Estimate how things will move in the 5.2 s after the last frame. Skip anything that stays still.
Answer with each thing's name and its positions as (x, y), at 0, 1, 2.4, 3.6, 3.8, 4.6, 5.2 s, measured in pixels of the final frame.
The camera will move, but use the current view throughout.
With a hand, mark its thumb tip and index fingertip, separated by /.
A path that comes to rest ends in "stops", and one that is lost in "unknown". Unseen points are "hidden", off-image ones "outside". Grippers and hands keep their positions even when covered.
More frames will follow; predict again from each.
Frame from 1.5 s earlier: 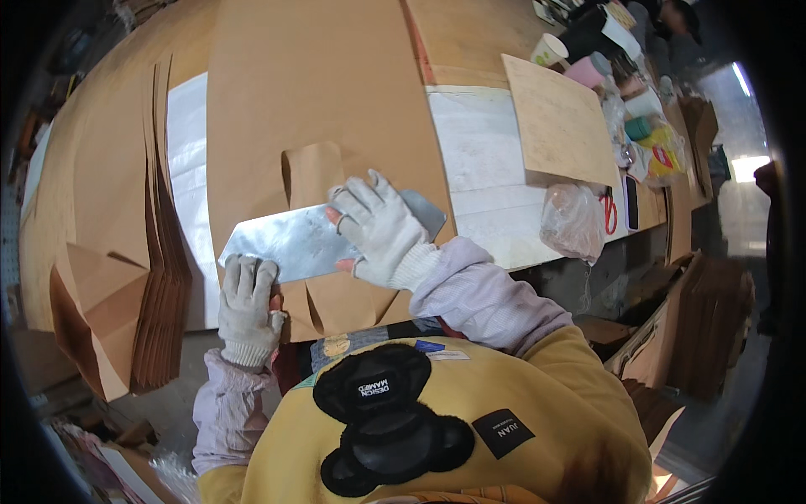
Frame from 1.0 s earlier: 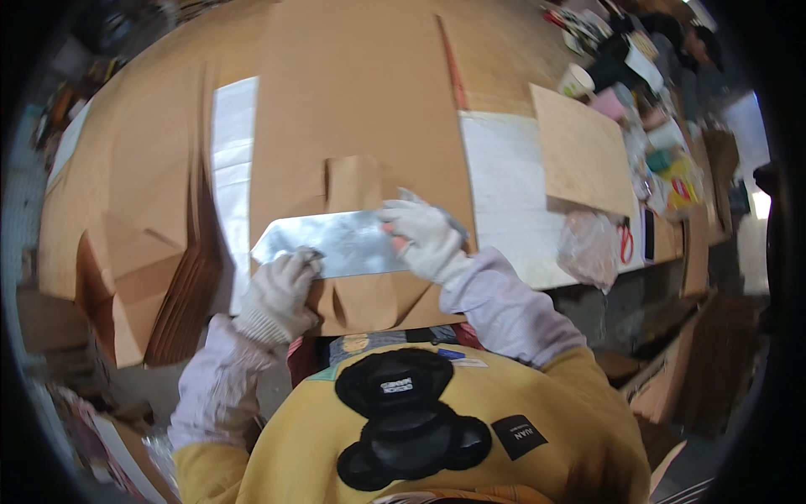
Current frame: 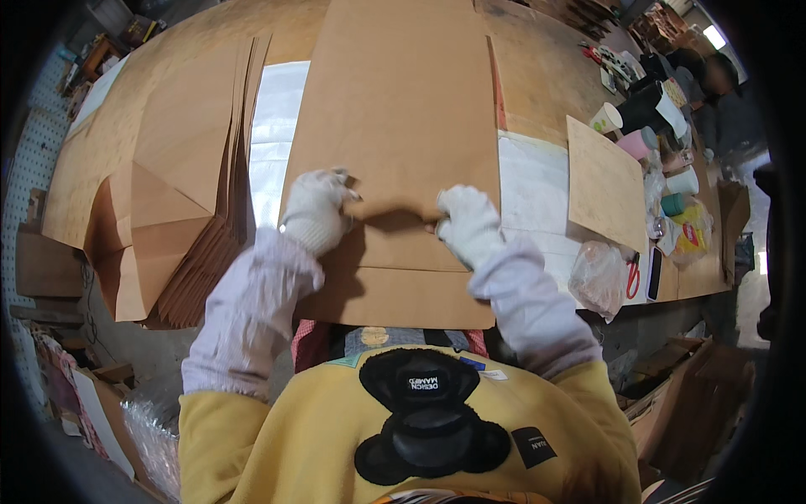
flat metal template with pointed ends: (399, 187) (432, 132) (458, 127) stops
brown paper bag: (401, 132) (398, 151) (177, 160) stops
brown paper bag: (397, 300) (397, 300) (397, 300) (388, 160) (391, 146) (385, 155) (394, 151)
left hand: (357, 229)/(355, 191) (287, 229)/(283, 226) (70, 280)/(61, 255) (275, 235)/(278, 233) (292, 210)/(287, 221) (294, 202)/(279, 195) (324, 230)/(312, 178)
right hand: (435, 237)/(443, 209) (484, 160)/(495, 145) (385, 257)/(383, 214) (490, 243)/(493, 240) (489, 229)/(498, 230) (431, 235)/(438, 192) (460, 233)/(473, 190)

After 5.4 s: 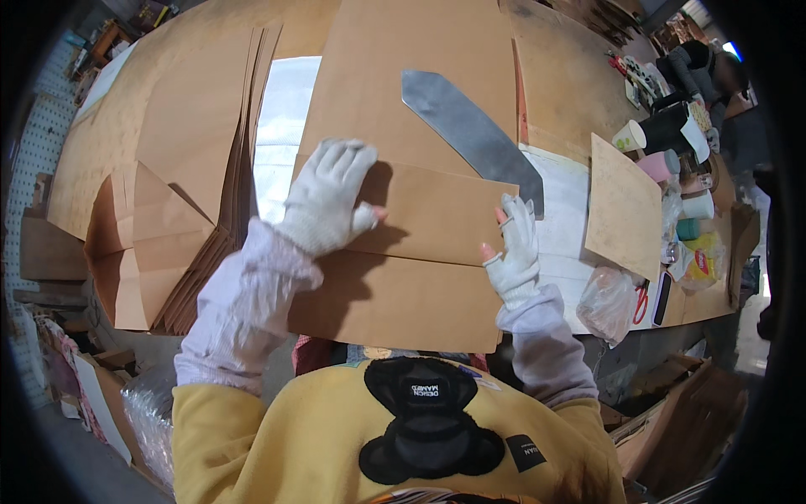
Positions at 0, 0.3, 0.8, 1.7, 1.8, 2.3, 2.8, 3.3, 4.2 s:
brown paper bag: (405, 157) (406, 153) (414, 158) (419, 178) (414, 176) (410, 181) (407, 181) (400, 181) (399, 183)
left hand: (370, 208)/(364, 153) (354, 230)/(360, 182) (345, 158)/(349, 136) (473, 293)/(489, 262) (451, 284)/(463, 253) (414, 214)/(421, 174) (286, 221)/(302, 209) (348, 279)/(344, 231) (357, 272)/(350, 223)
right hand: (477, 252)/(495, 210) (459, 294)/(470, 251) (382, 313)/(377, 295) (510, 260)/(496, 223) (472, 272)/(482, 227) (451, 275)/(467, 228) (418, 250)/(440, 203) (425, 245)/(440, 197) (372, 210)/(372, 179)

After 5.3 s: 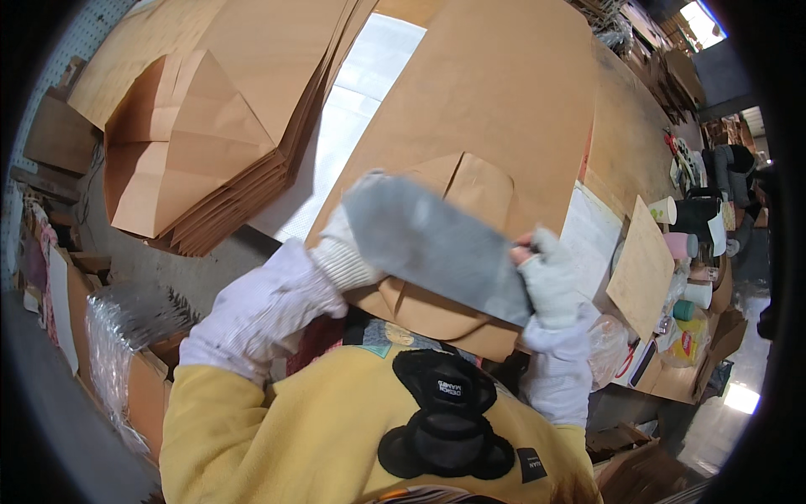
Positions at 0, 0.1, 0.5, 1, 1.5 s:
brown paper bag: (479, 145) (476, 147) (476, 147) (479, 163) (477, 161)
left hand: (410, 258)/(399, 202) (365, 251)/(346, 201) (370, 266)/(390, 229) (351, 264)/(380, 232) (344, 262)/(378, 230)
right hand: (522, 245)/(528, 239) (501, 251)/(509, 247) (493, 236)/(501, 232) (440, 272)/(463, 232) (431, 273)/(456, 225)

